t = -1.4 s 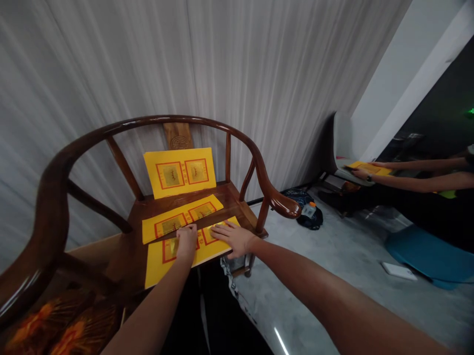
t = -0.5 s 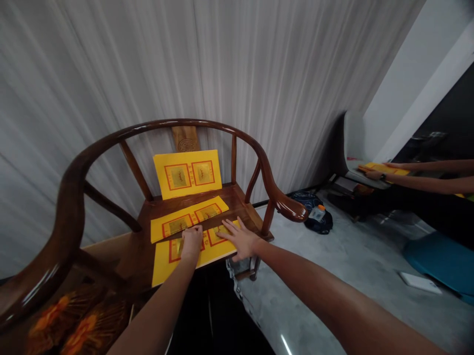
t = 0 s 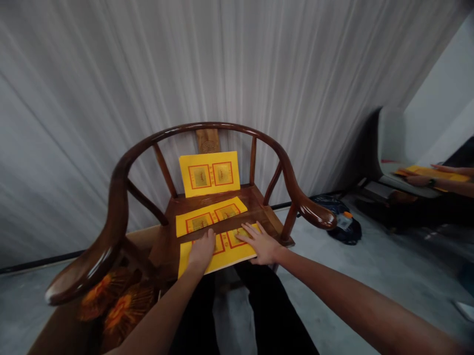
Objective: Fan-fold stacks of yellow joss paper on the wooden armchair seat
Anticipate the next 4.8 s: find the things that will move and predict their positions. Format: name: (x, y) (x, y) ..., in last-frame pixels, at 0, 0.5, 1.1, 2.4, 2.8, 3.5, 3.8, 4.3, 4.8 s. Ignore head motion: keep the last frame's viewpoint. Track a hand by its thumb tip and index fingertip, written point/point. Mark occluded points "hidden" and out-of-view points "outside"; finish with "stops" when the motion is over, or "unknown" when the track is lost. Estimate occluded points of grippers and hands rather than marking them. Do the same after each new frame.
yellow joss paper stack: (220, 247) (215, 251) (221, 236) (227, 236) (228, 238) (231, 236) stops
left hand: (213, 238)/(213, 236) (191, 257)/(193, 257) (188, 241)/(183, 242) (204, 242)/(196, 242) (201, 241)/(190, 238) (229, 252)/(223, 226) (227, 247)/(222, 227) (225, 250)/(220, 224) (226, 250)/(219, 224)
right hand: (249, 266)/(236, 236) (246, 247)/(245, 245) (255, 227)/(258, 221) (259, 226)/(257, 215) (240, 224)/(250, 218) (242, 226)/(249, 219) (243, 225)/(247, 221) (242, 226)/(245, 221) (246, 225)/(252, 220)

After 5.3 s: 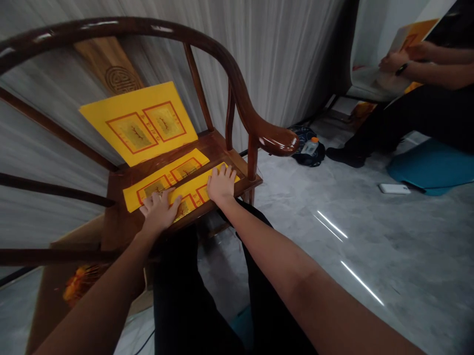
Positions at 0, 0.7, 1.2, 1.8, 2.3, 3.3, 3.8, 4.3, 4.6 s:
left hand: (179, 195)/(172, 189) (191, 191)/(186, 185) (169, 208)/(170, 197) (169, 207)/(170, 198) (189, 193)/(184, 188) (162, 208)/(162, 203) stops
right hand: (211, 178)/(215, 170) (213, 176)/(219, 166) (193, 177)/(209, 168) (215, 172)/(222, 159) (219, 169)/(222, 158) (218, 168)/(221, 160) (202, 176)/(208, 168) (192, 169)/(196, 157) (182, 180)/(182, 176)

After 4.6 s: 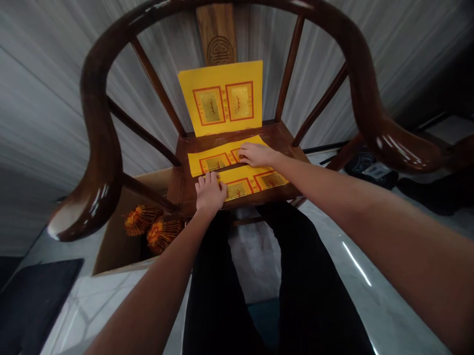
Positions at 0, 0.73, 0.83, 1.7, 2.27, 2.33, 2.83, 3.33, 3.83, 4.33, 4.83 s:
yellow joss paper stack: (250, 181) (251, 182) (252, 182) (251, 181) (250, 188) (246, 189) (248, 186) (252, 186) (245, 168) stops
folded yellow joss paper stack: (229, 156) (228, 155) (228, 155) (229, 153) (246, 172) (245, 175) (247, 182) hidden hidden hidden hidden
left hand: (221, 183)/(219, 178) (221, 184)/(219, 179) (221, 183)/(219, 179) (221, 184)/(220, 179) (202, 185)/(203, 179) (197, 185)/(199, 178) (195, 182)/(197, 180) (188, 179)/(186, 179) (190, 178)/(189, 179) (199, 176)/(198, 168) (220, 182)/(210, 171)
right hand: (240, 162)/(240, 158) (241, 161)/(235, 159) (241, 160)/(233, 158) (242, 156)/(241, 156) (271, 174)/(266, 174) (271, 181)/(268, 180) (244, 207)/(237, 176) (263, 186)/(258, 192) (248, 172)/(252, 170) (253, 174)/(252, 173) (247, 174)/(247, 173)

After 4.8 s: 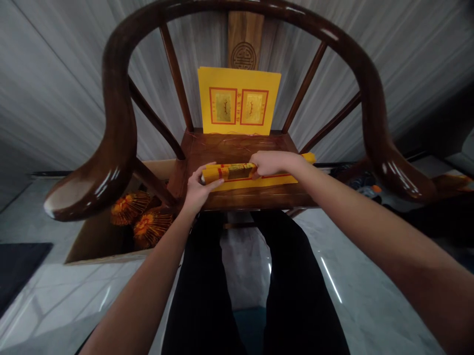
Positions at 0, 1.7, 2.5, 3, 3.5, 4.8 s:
yellow joss paper stack: (252, 172) (248, 174) (254, 168) (239, 244) (247, 263) (285, 316)
left hand: (227, 182)/(217, 169) (206, 178)/(199, 169) (194, 172)/(191, 171) (231, 249)/(251, 233) (224, 233)/(227, 225) (341, 249)/(308, 204)
right hand: (253, 178)/(253, 178) (279, 180)/(281, 171) (285, 181)/(288, 178) (280, 276)/(282, 268) (291, 303)/(283, 292) (267, 352)/(281, 225)

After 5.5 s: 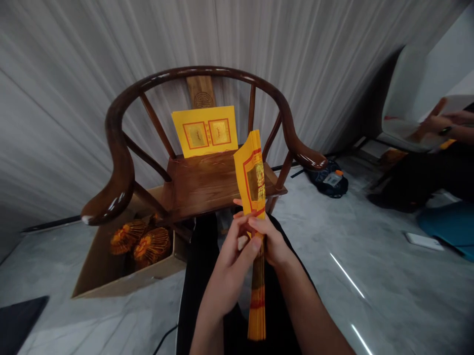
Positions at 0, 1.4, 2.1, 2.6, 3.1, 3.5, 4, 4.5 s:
yellow joss paper stack: (256, 222) (269, 224) (271, 220) (270, 221) (268, 220) (268, 219) (266, 218) (264, 217)
small white tool: hidden (253, 251) (249, 258) (247, 257) (253, 262) (250, 264) (246, 256) (246, 256)
left hand: (260, 236)/(256, 215) (268, 258)/(264, 229) (284, 256)/(280, 240) (277, 253)/(276, 239) (270, 251)/(272, 238) (274, 247)/(276, 238) (272, 243)/(274, 235) (267, 241)/(270, 238)
right hand: (248, 218)/(240, 202) (267, 211)/(240, 205) (272, 206)/(244, 203) (271, 208)/(245, 206) (270, 208)/(243, 205) (268, 207)/(242, 204) stops

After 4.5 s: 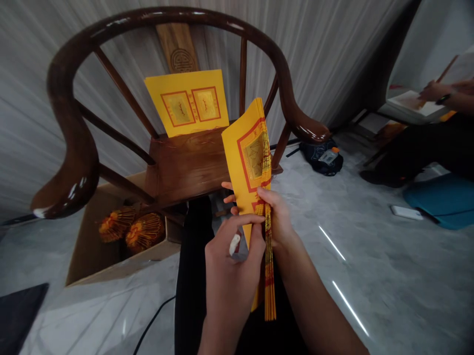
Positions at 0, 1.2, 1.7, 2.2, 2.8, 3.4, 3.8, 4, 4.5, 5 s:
yellow joss paper stack: (256, 199) (255, 200) (256, 202) (255, 202) (258, 208) (239, 205) (236, 209) (228, 208) (232, 195) (218, 166)
small white tool: (235, 244) (234, 248) (235, 247) (235, 247) (243, 264) hidden hidden hidden hidden hidden
left hand: (259, 226)/(263, 222) (259, 230)/(266, 222) (265, 233)/(270, 222) (264, 234)/(269, 223) (269, 255)/(267, 230) (251, 247)/(247, 234) (249, 247)/(248, 228) (244, 249)/(238, 224) (217, 220)/(222, 207) (232, 227)/(237, 216)
right hand: (256, 186)/(232, 185) (256, 187)/(226, 187) (257, 187)/(228, 188) (257, 188)/(226, 187) (254, 193)/(230, 186) (225, 207)/(234, 171) (221, 223)/(223, 179) (215, 233)/(214, 189) (224, 207)/(217, 170) (213, 181)/(200, 155)

